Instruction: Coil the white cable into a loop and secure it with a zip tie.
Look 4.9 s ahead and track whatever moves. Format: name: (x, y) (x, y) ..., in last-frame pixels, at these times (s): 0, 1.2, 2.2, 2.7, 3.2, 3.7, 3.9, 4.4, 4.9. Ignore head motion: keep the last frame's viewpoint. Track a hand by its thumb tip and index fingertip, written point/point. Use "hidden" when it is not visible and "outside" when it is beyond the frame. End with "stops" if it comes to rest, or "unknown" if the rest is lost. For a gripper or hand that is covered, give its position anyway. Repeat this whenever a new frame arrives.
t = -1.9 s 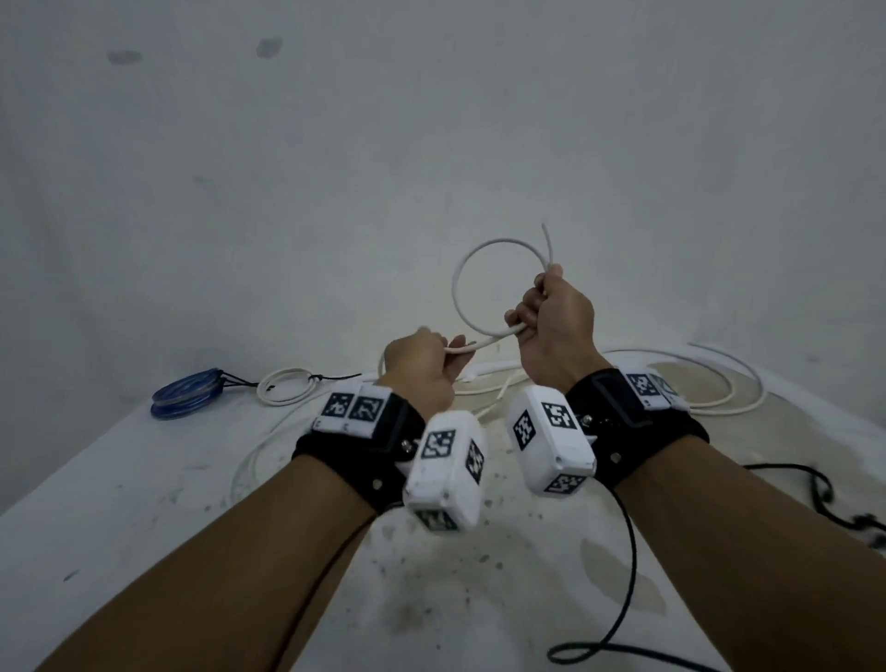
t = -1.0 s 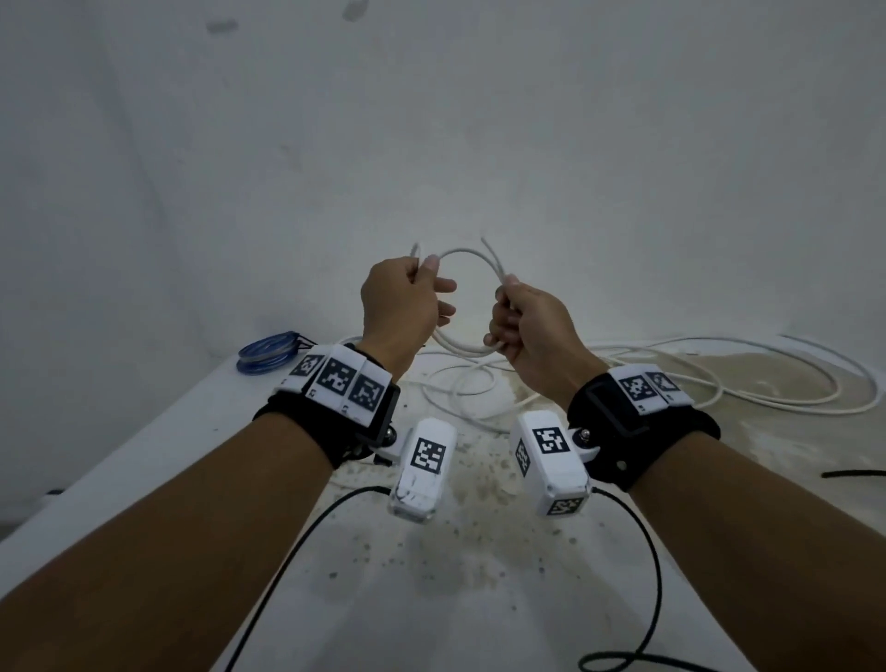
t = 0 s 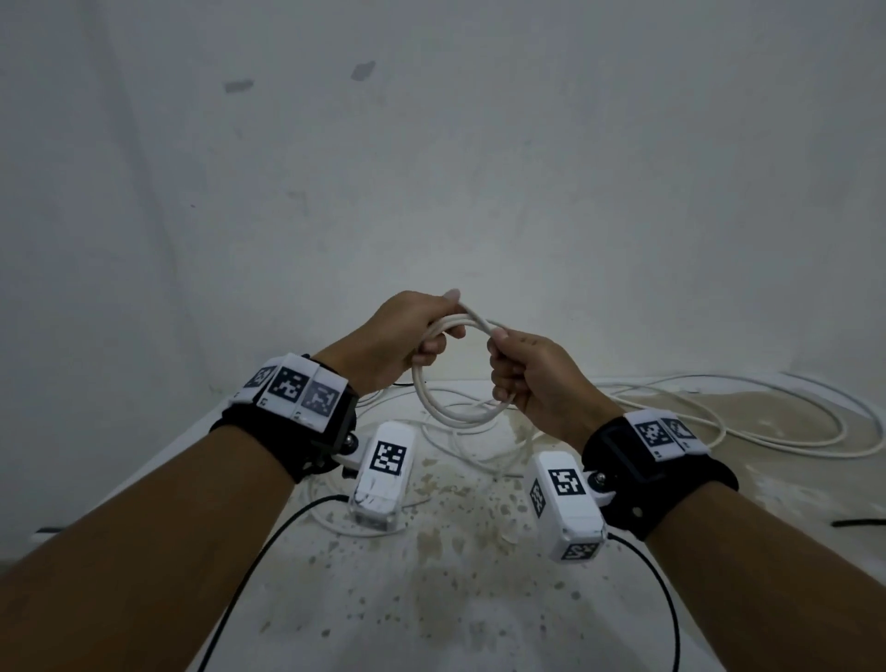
short white cable: (461, 369) (456, 370) (497, 315) (499, 325) (496, 345) (475, 358) (469, 359) (464, 368) (462, 388)
left hand: (456, 297)/(469, 326) (462, 289)/(469, 317) (436, 329)/(454, 343) (429, 365)/(448, 377) (430, 312)/(450, 323) (455, 296)/(472, 319) (448, 301)/(465, 318) (442, 318)/(464, 318) (474, 320)/(451, 356)
right hand: (494, 333)/(496, 353) (484, 326)/(496, 349) (556, 293)/(533, 312) (553, 294)/(540, 318) (549, 307)/(550, 339) (515, 314)/(517, 348) (505, 317)/(512, 350) (489, 329)/(491, 356) (506, 316)/(482, 369)

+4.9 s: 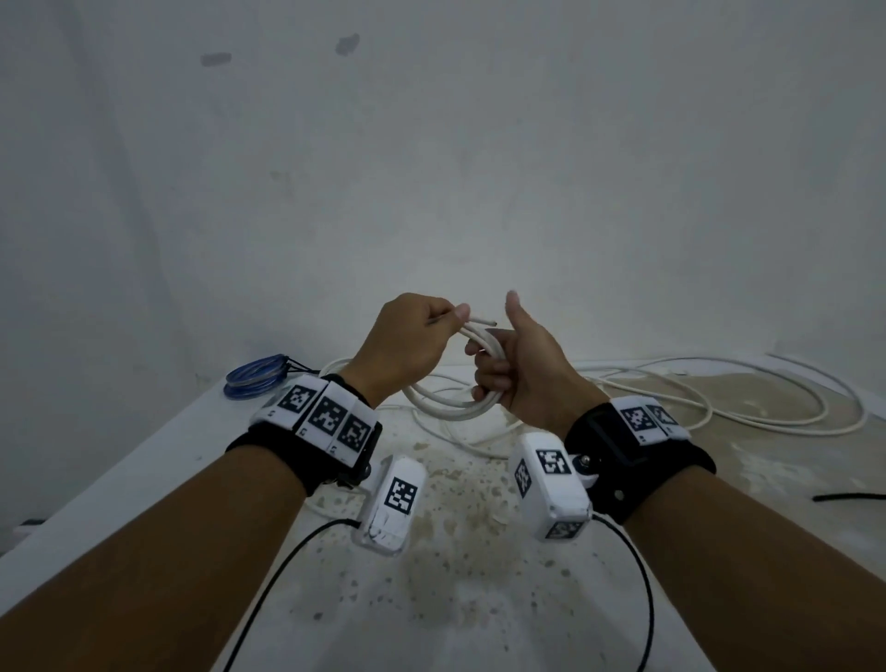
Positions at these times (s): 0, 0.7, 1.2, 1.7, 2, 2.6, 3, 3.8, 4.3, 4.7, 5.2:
short white cable: (453, 371) (464, 394) (504, 414) (633, 486) (718, 511) (696, 509) (616, 474) (453, 482) (459, 484) (457, 491) (425, 472)
black zip tie: (850, 496) (850, 496) (850, 496) (850, 496) (850, 496) (848, 486) (694, 388) (452, 453) (466, 448) (453, 448) (421, 421)
left hand: (465, 302)/(441, 339) (466, 330)/(463, 343) (512, 339)/(500, 367) (648, 402)/(632, 427) (733, 425)/(719, 453) (696, 424)/(691, 450) (611, 400)/(601, 423) (447, 419)/(444, 443) (451, 415)/(455, 435) (448, 424)/(457, 448) (403, 413)/(412, 441)
right hand: (497, 298)/(472, 351) (488, 343)/(475, 363) (526, 351)/(538, 374) (657, 415)/(681, 445) (798, 464)/(794, 483) outside (765, 374)/(759, 378) (442, 404)/(444, 417) (453, 406)/(459, 415) (447, 409)/(456, 422) (421, 448)/(413, 434)

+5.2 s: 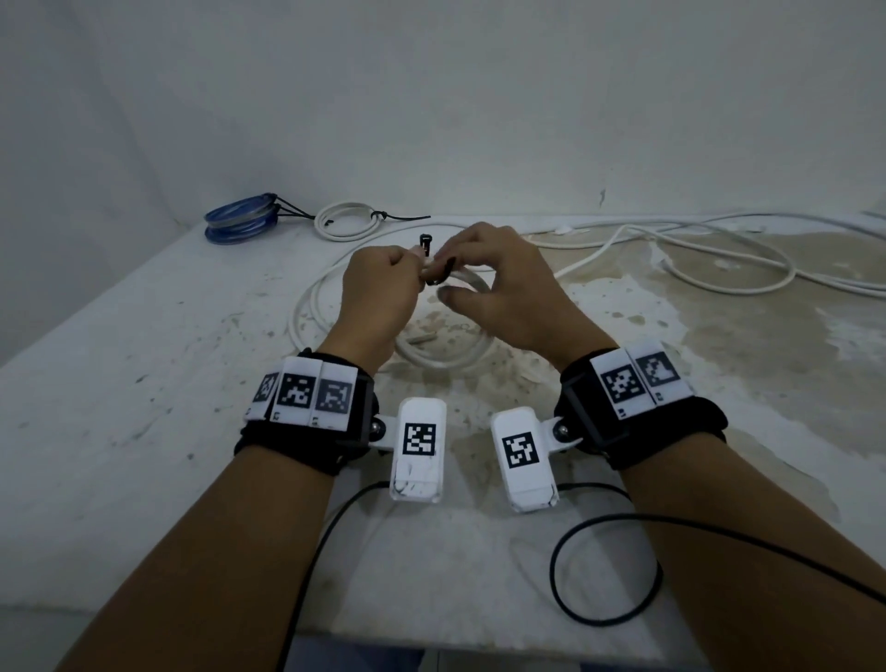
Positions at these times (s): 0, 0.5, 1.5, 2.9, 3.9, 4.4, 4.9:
short white cable: (443, 321) (460, 331) (447, 332) (456, 338) (473, 346) (479, 348) (486, 349)
black zip tie: (438, 270) (460, 262) (447, 277) (467, 278) (490, 274) (486, 255) (498, 248)
left hand: (416, 249)/(427, 284) (448, 250)/(451, 282) (430, 256)/(437, 287) (454, 257)/(469, 280) (480, 261)/(495, 286) (474, 266)/(477, 304) (474, 266)/(499, 278)
right hand: (440, 290)/(430, 272) (477, 235)/(465, 207) (459, 253)/(453, 250) (483, 248)/(461, 245) (494, 245)/(492, 249) (484, 246)/(489, 270) (494, 235)/(501, 249)

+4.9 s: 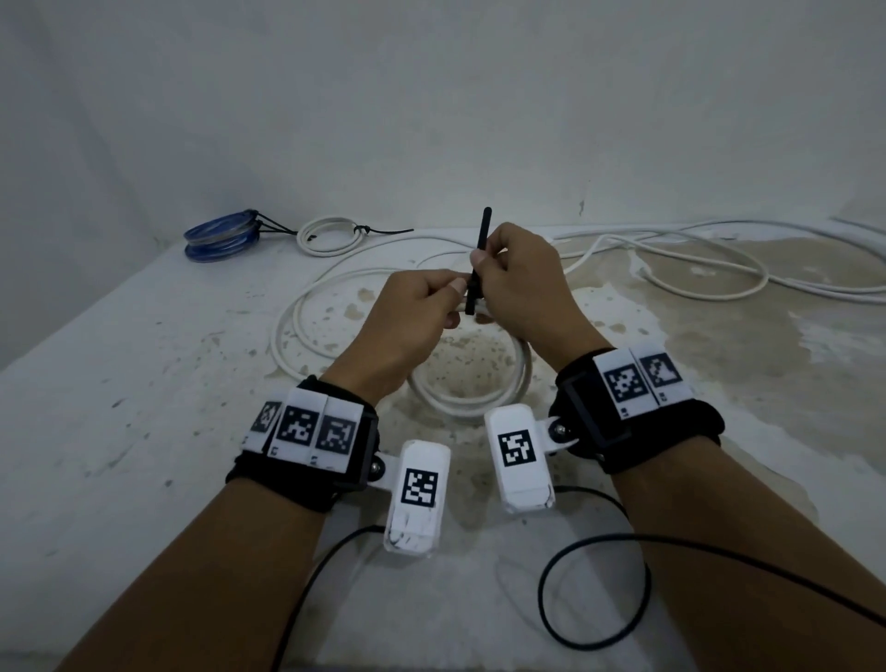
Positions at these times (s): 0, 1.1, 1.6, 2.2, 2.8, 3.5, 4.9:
short white cable: (469, 362) (470, 360) (468, 357) (457, 278) (444, 225) (374, 217) (321, 223)
black zip tie: (479, 260) (483, 259) (486, 256) (479, 174) (505, 137) (427, 168) (358, 209)
left hand: (455, 280)/(480, 290) (472, 281)/(470, 306) (475, 282)/(473, 305) (461, 182)/(461, 206) (385, 168)/(421, 192) (319, 154)/(354, 179) (261, 247)/(268, 254)
right hand: (474, 248)/(481, 262) (467, 259)/(486, 280) (469, 257)/(478, 279) (469, 183)/(469, 190) (484, 142)/(486, 147) (407, 170)/(398, 188) (335, 223)/(347, 226)

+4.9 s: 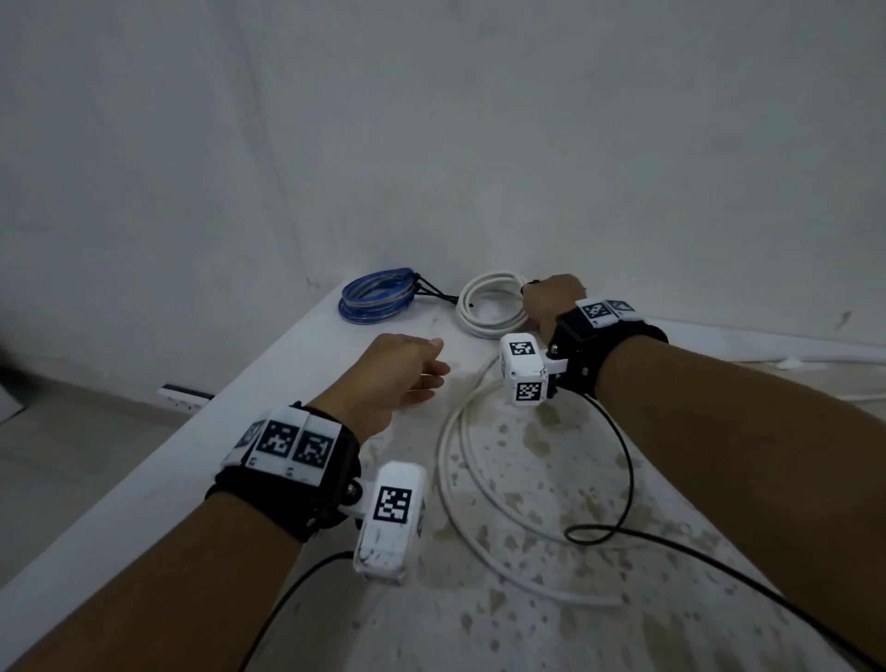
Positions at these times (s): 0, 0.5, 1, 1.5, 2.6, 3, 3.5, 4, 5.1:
short white cable: (493, 302) (501, 305) (514, 314) stops
black zip tie: (532, 284) (541, 298) (562, 303) stops
long white cable: (491, 485) (491, 485) (491, 485) (744, 453) (860, 383) outside outside outside (698, 496)
left hand: (438, 342)/(444, 351) (461, 328)/(463, 337) (629, 347)/(622, 360) (721, 449)/(706, 468) outside outside (802, 435)/(816, 448) (735, 297)/(765, 298) (625, 358)/(642, 379)
right hand: (507, 301)/(516, 302) (547, 300)/(558, 299) (811, 356)/(799, 373) (806, 496)/(819, 467) (839, 435)/(769, 449) outside outside outside (783, 465)/outside

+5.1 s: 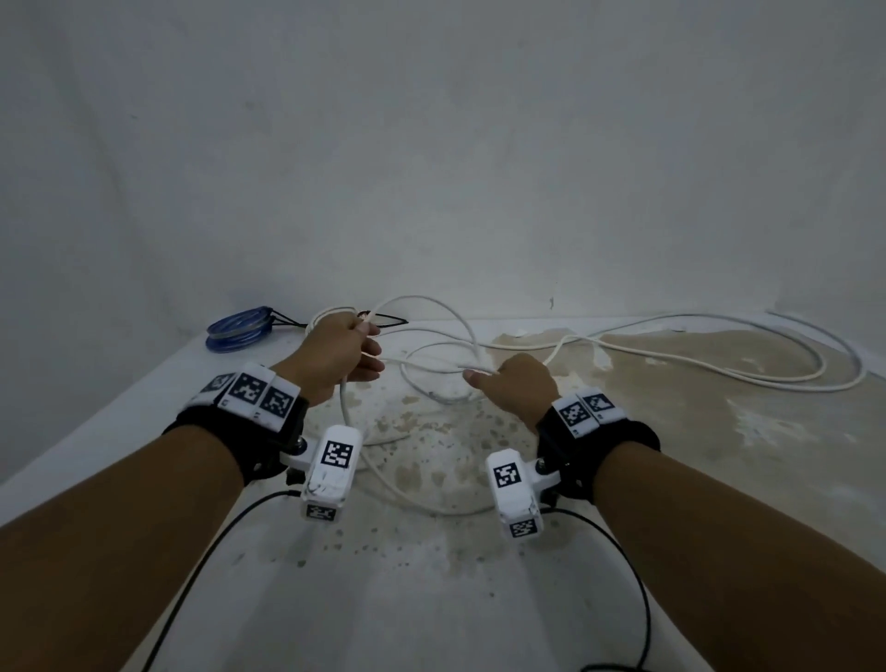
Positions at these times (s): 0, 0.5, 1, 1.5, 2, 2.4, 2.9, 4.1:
long white cable: (422, 395) (379, 394) (446, 408) (467, 395) (502, 416) (513, 401) (429, 324) (439, 287)
left hand: (363, 321)/(379, 333) (319, 328)/(336, 338) (375, 353)/(383, 366) (488, 405)/(466, 475) (450, 403)/(450, 407) (433, 378)/(444, 361) (410, 265)/(429, 268) (418, 244)/(436, 241)
right hand: (466, 370)/(509, 392) (458, 369)/(474, 384) (525, 329)/(540, 351) (581, 264)/(552, 287) (637, 290)/(599, 318) (621, 317)/(595, 333) (467, 237)/(440, 240) (458, 235)/(448, 243)

